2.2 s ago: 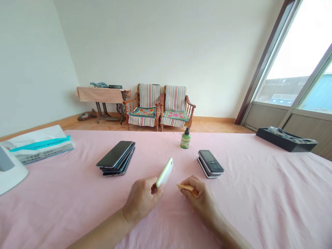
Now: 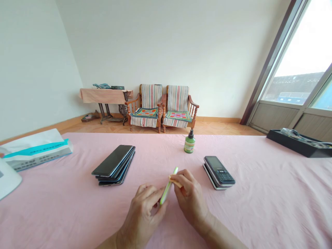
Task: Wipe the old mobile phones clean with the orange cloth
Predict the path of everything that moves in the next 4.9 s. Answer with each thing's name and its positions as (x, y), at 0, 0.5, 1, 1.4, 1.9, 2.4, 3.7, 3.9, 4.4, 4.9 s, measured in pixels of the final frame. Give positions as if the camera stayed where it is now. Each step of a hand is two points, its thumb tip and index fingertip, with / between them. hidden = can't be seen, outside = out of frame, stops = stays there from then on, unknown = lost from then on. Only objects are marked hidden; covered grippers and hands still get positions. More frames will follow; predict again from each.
orange cloth: (176, 183) (179, 180) (179, 179) (172, 194) (171, 196) (176, 184) (186, 184) (186, 184) (186, 184) (185, 179)
left hand: (164, 199)/(169, 199) (162, 197)/(167, 201) (163, 197)/(168, 200) (164, 197)/(168, 200) (163, 196)/(166, 199) (162, 197)/(167, 198) (152, 188)/(160, 177) (152, 192)/(161, 178) (154, 192)/(163, 177) (154, 188)/(163, 177)
right hand: (177, 184)/(169, 181) (179, 182)/(171, 180) (179, 181)/(171, 180) (175, 194)/(166, 194) (173, 194)/(164, 193) (177, 187)/(168, 185) (186, 185)/(182, 188) (186, 186)/(182, 189) (186, 184)/(181, 188) (186, 182)/(179, 184)

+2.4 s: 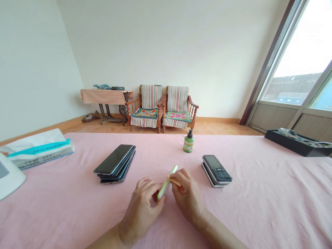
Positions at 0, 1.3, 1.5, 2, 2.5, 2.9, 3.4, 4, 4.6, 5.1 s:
orange cloth: (175, 182) (184, 182) (185, 182) (185, 182) (184, 178) (184, 176) (183, 178) (185, 181) (175, 183) (184, 177)
left hand: (162, 194)/(166, 195) (152, 185)/(159, 176) (152, 189)/(161, 176) (154, 190)/(163, 175) (154, 186)/(163, 175) (155, 185)/(163, 174) (155, 185)/(163, 174) (155, 186)/(163, 174) (154, 185)/(159, 172) (153, 187)/(160, 176)
right hand: (176, 184)/(168, 182) (185, 183)/(181, 186) (185, 184)/(181, 187) (185, 183)/(180, 186) (185, 180)/(178, 182) (184, 180)/(179, 181) (184, 182)/(179, 185) (186, 181)/(182, 186) (177, 183)/(168, 180) (183, 177)/(178, 174)

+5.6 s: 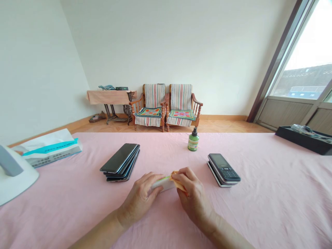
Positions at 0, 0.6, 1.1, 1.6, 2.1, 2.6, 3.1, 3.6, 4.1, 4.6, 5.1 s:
white and green mobile phone: (166, 183) (168, 180) (168, 184) (173, 186) (175, 184) (175, 184) (173, 183) (172, 184) (174, 182) (173, 183) (172, 185)
orange cloth: (178, 184) (189, 187) (194, 190) (201, 190) (203, 189) (196, 171) (174, 189) (183, 180) (191, 170) (191, 174) (183, 183)
left hand: (160, 186)/(167, 178) (160, 185)/(165, 176) (162, 184)/(164, 174) (166, 185)/(168, 179) (166, 193)/(174, 183) (167, 194)/(175, 185) (171, 193)/(173, 193) (170, 194)/(174, 192) (168, 194)/(174, 187) (169, 194)/(174, 194) (170, 194)/(174, 192)
right hand: (183, 184)/(171, 179) (186, 178)/(181, 175) (185, 177)/(184, 180) (189, 173)/(190, 180) (191, 172)/(193, 181) (192, 171)/(190, 172) (179, 191)/(168, 190) (185, 185)/(175, 182) (192, 172)/(186, 171) (188, 174)/(184, 174) (185, 188)/(173, 184)

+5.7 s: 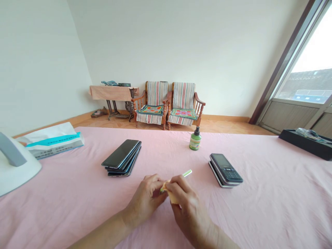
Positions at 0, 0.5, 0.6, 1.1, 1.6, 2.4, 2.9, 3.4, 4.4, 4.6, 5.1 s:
white and green mobile phone: (176, 181) (177, 181) (177, 181) (177, 181) (177, 182) (171, 184) (168, 180) (169, 186) stops
orange cloth: (172, 195) (169, 198) (172, 194) (170, 198) (173, 196) (181, 187) (188, 178) (184, 179) (182, 185) stops
left hand: (172, 191)/(170, 198) (172, 192)/(170, 200) (172, 191)/(171, 199) (172, 193)/(169, 201) (171, 193)/(173, 197) (168, 194)/(173, 195) (165, 185)/(169, 180) (165, 189)/(173, 187) (166, 185)/(173, 178) (165, 187)/(173, 179) (167, 188)/(174, 181)
right hand: (177, 195)/(163, 194) (174, 196)/(162, 198) (174, 195)/(163, 197) (176, 196)/(164, 200) (179, 194)/(168, 196) (184, 188)/(174, 187) (189, 181)/(180, 177) (186, 182)/(178, 180) (178, 185)/(176, 189) (179, 184)/(177, 188) (180, 187)/(178, 189)

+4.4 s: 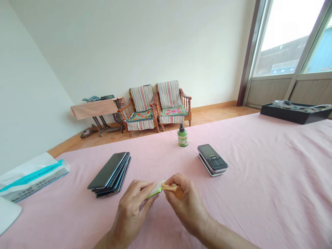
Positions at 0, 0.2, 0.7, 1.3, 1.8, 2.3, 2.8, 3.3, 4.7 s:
white and green mobile phone: (156, 190) (156, 190) (156, 191) (157, 191) (156, 191) (153, 190) (152, 193) (152, 195) (154, 201)
orange cloth: (171, 188) (172, 186) (173, 187) (174, 185) (173, 188) (176, 183) (172, 195) (172, 195) (168, 217)
left hand: (154, 193)/(160, 183) (154, 195)/(160, 185) (155, 196)/(161, 186) (154, 196)/(160, 187) (154, 197)/(159, 187) (150, 196)/(155, 187) (151, 199)/(156, 189) (148, 202)/(154, 194) (153, 206)/(157, 198)
right hand: (166, 189)/(165, 193) (168, 188)/(167, 192) (170, 190)/(168, 193) (170, 188)/(167, 192) (171, 189)/(167, 192) (171, 186)/(169, 189) (173, 195)/(162, 194) (172, 193)/(161, 193) (171, 204)/(158, 207)

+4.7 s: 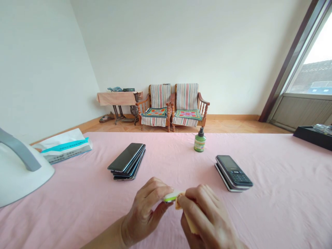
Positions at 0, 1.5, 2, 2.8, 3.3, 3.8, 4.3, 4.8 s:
white and green mobile phone: (172, 197) (182, 195) (184, 195) (179, 200) (178, 199) (179, 204) (180, 207) (180, 207)
orange cloth: (187, 217) (192, 194) (192, 195) (188, 200) (188, 200) (187, 210) (189, 227) (193, 228)
left hand: (170, 202)/(175, 195) (179, 236)/(179, 179) (184, 226)/(183, 178) (176, 233)/(172, 171) (175, 233)/(168, 168) (174, 237)/(172, 169) (175, 244)/(175, 171) (177, 245)/(177, 171)
right hand: (190, 205)/(178, 204) (193, 198)/(188, 199) (194, 199)/(187, 199) (191, 206)/(184, 206) (191, 207)/(183, 205) (193, 215)/(181, 215) (191, 232)/(176, 233) (194, 227)/(181, 235)

